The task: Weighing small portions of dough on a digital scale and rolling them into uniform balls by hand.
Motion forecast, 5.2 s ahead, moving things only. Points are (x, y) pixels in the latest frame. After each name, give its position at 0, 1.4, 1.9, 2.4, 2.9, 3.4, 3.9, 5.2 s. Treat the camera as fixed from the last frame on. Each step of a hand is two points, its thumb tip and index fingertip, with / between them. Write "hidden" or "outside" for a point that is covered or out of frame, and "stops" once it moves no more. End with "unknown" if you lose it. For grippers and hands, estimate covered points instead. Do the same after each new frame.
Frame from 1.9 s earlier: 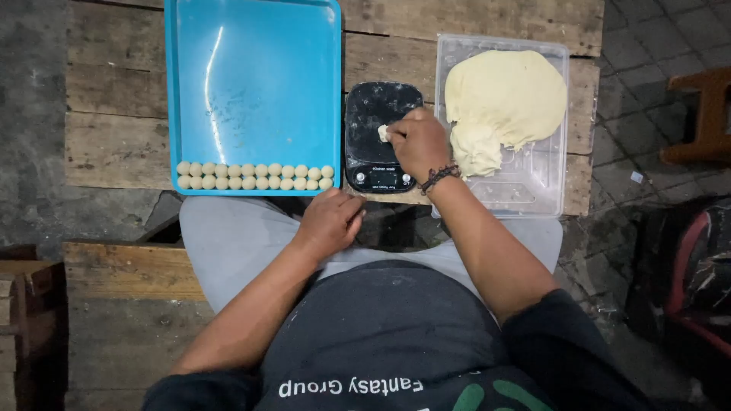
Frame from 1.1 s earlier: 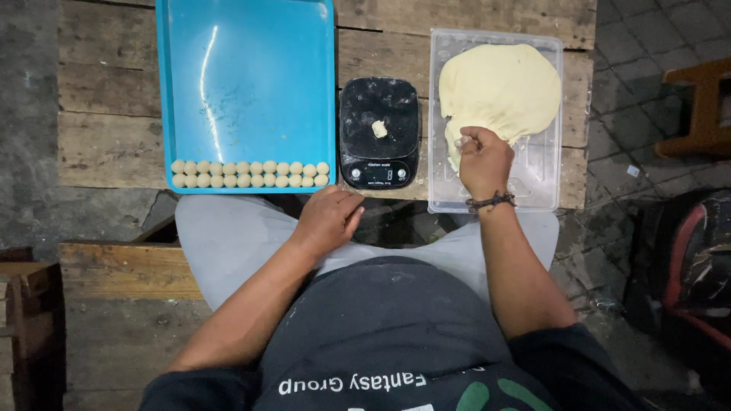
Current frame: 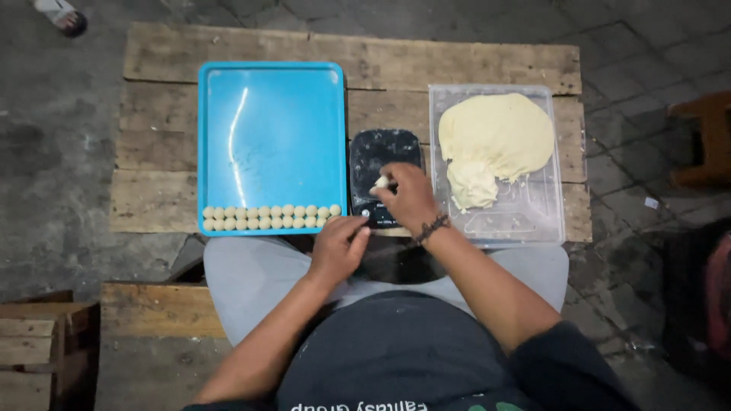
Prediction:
left hand: (367, 230)/(369, 219) (458, 294)/(456, 216) (433, 264)/(418, 177) (477, 305)/(481, 212) (440, 264)/(426, 170) (463, 292)/(463, 201) unknown
right hand: (375, 191)/(380, 172) (495, 185)/(415, 147) (435, 217)/(372, 193) (439, 161)/(405, 146) (446, 196)/(372, 180) (460, 176)/(384, 160) (459, 287)/(457, 192) (464, 173)/(387, 151)

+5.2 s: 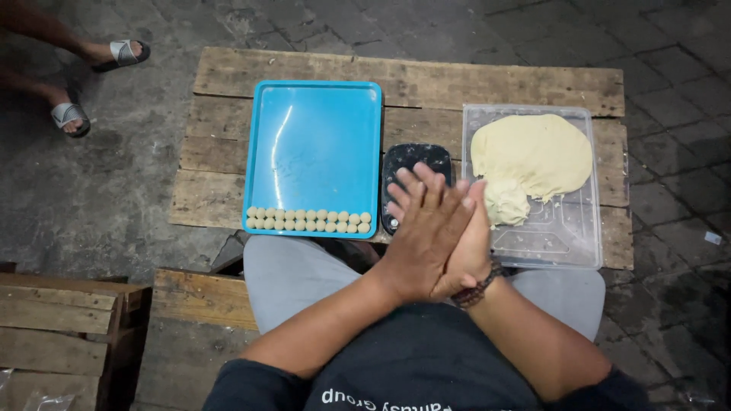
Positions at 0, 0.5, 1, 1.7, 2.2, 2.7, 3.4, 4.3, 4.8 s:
left hand: (481, 290)/(475, 202) (454, 253)/(440, 168) (429, 238)/(417, 157) (364, 195)/(361, 190) (369, 212)/(364, 209) (384, 212)/(378, 203) (417, 250)/(417, 240) (422, 256)/(422, 247) (419, 254)/(417, 247)
right hand: (490, 185)/(416, 161) (443, 204)/(404, 208) (412, 223)/(403, 192) (466, 187)/(445, 178) (567, 198)/(557, 195) (511, 228)/(522, 204) (543, 216)/(547, 211) (514, 223)/(526, 209) (523, 210)/(530, 203)

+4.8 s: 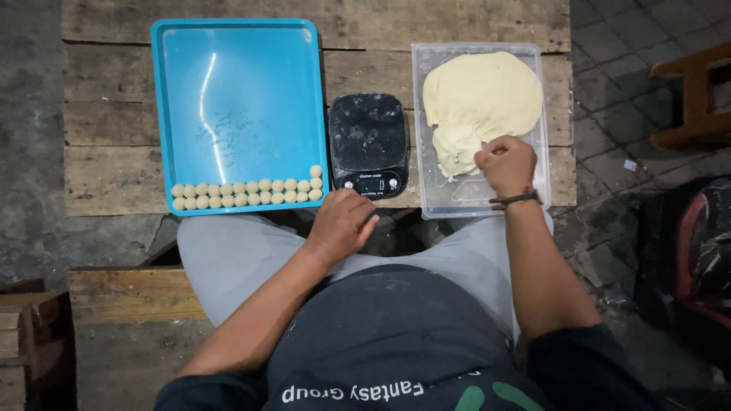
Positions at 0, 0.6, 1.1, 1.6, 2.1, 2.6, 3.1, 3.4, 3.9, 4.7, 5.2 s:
small pale dough portion: (484, 147) (428, 140) (369, 143) stops
left hand: (378, 216)/(376, 208) (376, 216)/(374, 208) (372, 214)/(369, 208) (374, 216)/(373, 208) (383, 239)/(381, 230) (381, 235)/(379, 228) (377, 236)/(358, 237) (377, 235)/(363, 234) (379, 235)/(362, 235) (378, 235)/(366, 235) (379, 235)/(381, 227)
right hand: (477, 158)/(483, 151) (429, 149)/(424, 129) (374, 140)/(371, 135) (443, 143)/(445, 130) (476, 164)/(479, 156) (482, 145)/(480, 137) (379, 141)/(375, 130) (374, 145)/(370, 140) (397, 125)/(391, 119) (454, 146)/(449, 138) (471, 161)/(480, 152)

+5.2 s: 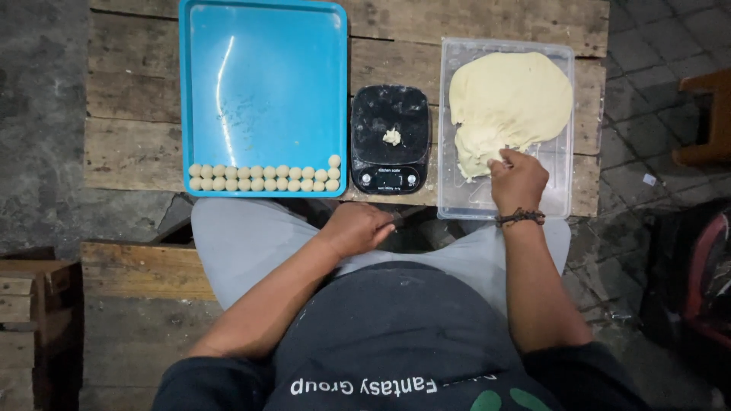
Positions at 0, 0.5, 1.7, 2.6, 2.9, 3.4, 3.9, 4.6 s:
left hand: (392, 230)/(393, 223) (392, 229)/(391, 223) (387, 228)/(373, 226) (387, 229)/(372, 227) (387, 229)/(373, 227) (387, 228)/(373, 226) (393, 219)/(391, 214) (354, 126)/(359, 120)
right hand: (490, 163)/(500, 154) (500, 168)/(500, 162) (402, 137)/(394, 125) (412, 139)/(415, 127) (422, 128)/(420, 126) (419, 132)/(416, 122) (390, 138)/(391, 128) (374, 200)/(357, 170)

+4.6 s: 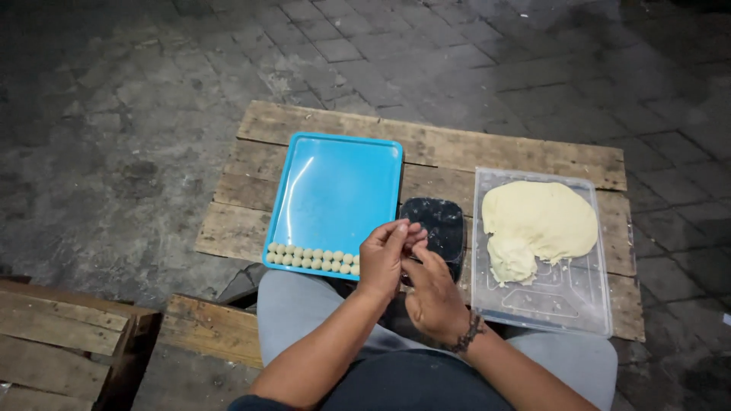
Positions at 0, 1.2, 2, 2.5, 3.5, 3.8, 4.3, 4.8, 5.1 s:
left hand: (404, 226)/(409, 222) (497, 346)/(508, 269) (483, 322)/(491, 242) (501, 358)/(514, 270) (516, 353)/(523, 265) (520, 356)/(526, 269) (488, 305)/(477, 223) (502, 336)/(505, 255) (500, 337)/(508, 256)
right hand: (415, 289)/(403, 261) (537, 250)/(470, 208) (473, 296)/(452, 233) (531, 245)/(462, 209) (492, 234)/(443, 213) (492, 230)/(454, 208) (519, 239)/(459, 208) (509, 231)/(448, 212) (486, 243)/(433, 225)

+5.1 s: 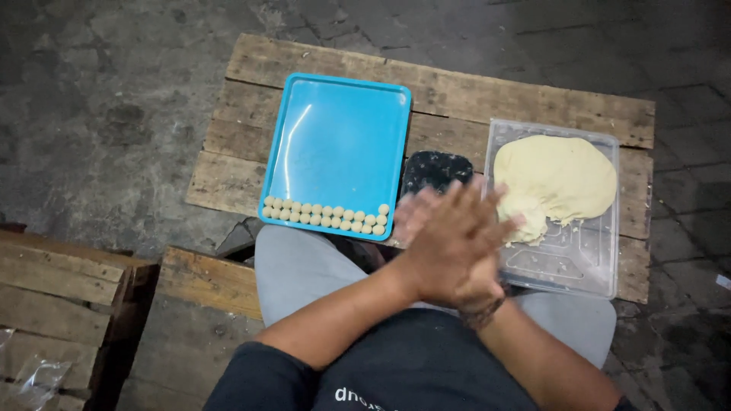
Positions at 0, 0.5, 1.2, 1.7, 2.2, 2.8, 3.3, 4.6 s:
left hand: (507, 301)/(523, 217) (483, 251)/(477, 171) (420, 209)/(422, 205) (374, 213)/(374, 207) (371, 212)/(372, 198) (431, 287)/(437, 279) (421, 284)/(426, 277) (419, 279)/(424, 274)
right hand: (498, 202)/(440, 181) (470, 216)/(436, 207) (489, 197)/(455, 184) (538, 218)/(517, 212) (570, 237)/(573, 234) (524, 236)/(535, 228) (531, 239)/(540, 226) (521, 237)/(526, 234)

